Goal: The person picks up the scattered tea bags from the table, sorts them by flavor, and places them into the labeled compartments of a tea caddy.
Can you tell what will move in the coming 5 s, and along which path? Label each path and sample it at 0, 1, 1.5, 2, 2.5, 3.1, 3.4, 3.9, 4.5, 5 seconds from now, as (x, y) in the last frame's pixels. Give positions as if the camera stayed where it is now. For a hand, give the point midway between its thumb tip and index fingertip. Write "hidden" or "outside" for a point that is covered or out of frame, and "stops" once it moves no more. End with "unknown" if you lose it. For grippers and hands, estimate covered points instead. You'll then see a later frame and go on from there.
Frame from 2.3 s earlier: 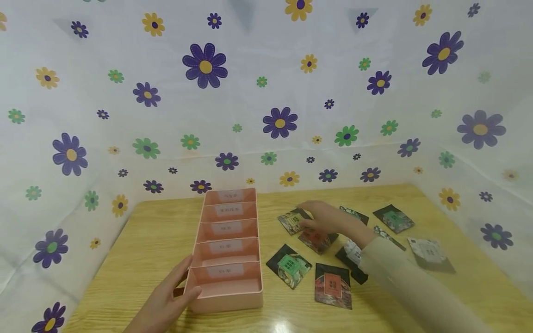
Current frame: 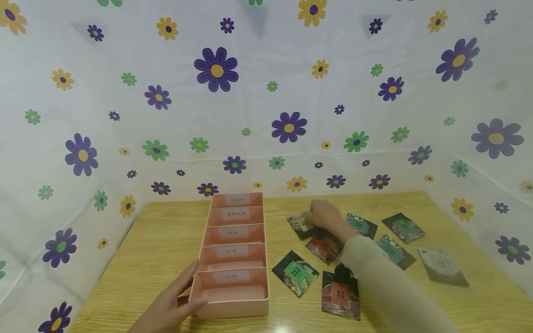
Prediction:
yellow and black tea bag: (303, 224) (304, 222) (304, 216) (289, 199) (264, 184) (249, 186) (249, 196) (249, 203) (246, 204) hidden
right hand: (308, 216) (308, 212) (310, 204) (299, 189) (276, 176) (262, 178) (259, 188) (257, 204) stops

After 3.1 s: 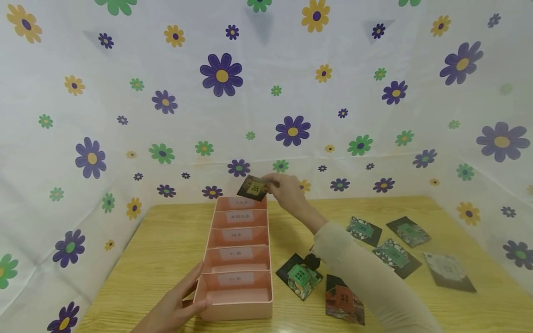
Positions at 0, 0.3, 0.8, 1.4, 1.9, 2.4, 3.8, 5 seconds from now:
yellow and black tea bag: (253, 189) (253, 198) (253, 206) (250, 207) hidden hidden hidden hidden
right hand: (266, 181) (263, 191) (261, 206) (261, 209) (262, 208) (284, 200) (362, 221) (355, 232)

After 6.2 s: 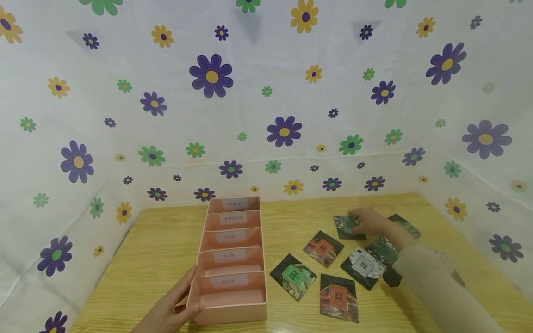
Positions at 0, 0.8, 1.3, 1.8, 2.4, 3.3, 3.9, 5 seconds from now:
teal and black tea bag: (349, 227) (352, 226) (352, 222) (347, 214) (308, 214) (249, 205) (241, 219) (242, 226)
right hand: (347, 221) (348, 218) (352, 212) (350, 204) (315, 202) (257, 195) (248, 210) (255, 227)

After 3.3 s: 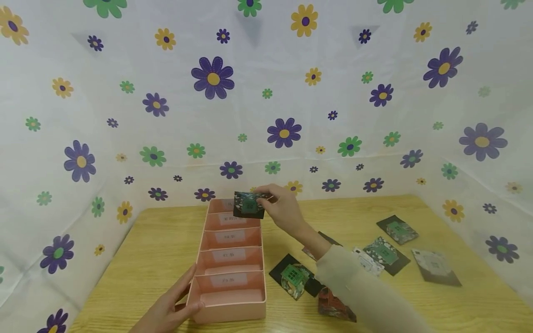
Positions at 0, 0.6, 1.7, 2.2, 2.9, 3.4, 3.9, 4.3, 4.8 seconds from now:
teal and black tea bag: (249, 204) (241, 218) (242, 226) hidden hidden hidden hidden hidden hidden
right hand: (257, 195) (248, 210) (255, 227) (254, 226) (295, 203) (338, 203) (380, 206) (400, 214) (401, 222)

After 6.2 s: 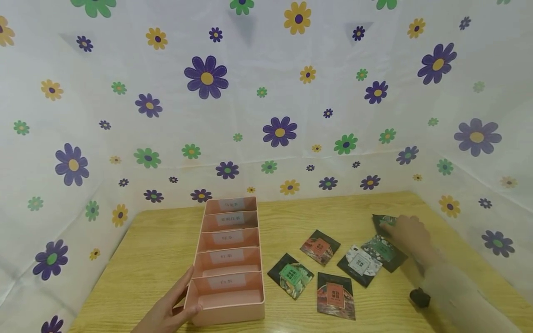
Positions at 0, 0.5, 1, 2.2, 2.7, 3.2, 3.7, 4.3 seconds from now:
green and black tea bag: (386, 226) (384, 222) (387, 220) (378, 209) (355, 209) (303, 215) (267, 219) (241, 229)
right hand: (388, 229) (387, 219) (390, 217) (387, 201) (363, 200) (312, 203) (277, 206) (251, 221)

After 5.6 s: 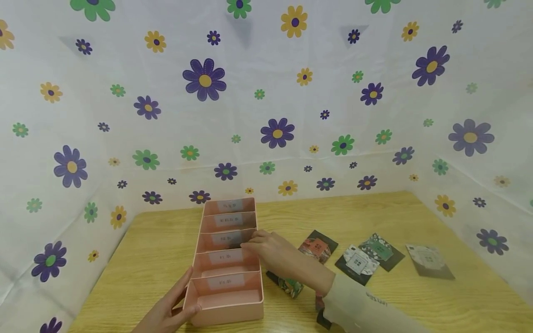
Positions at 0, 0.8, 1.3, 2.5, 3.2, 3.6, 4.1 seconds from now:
right hand: (251, 245) (280, 222) (308, 223) (311, 244) (311, 235) (312, 242) (313, 236)

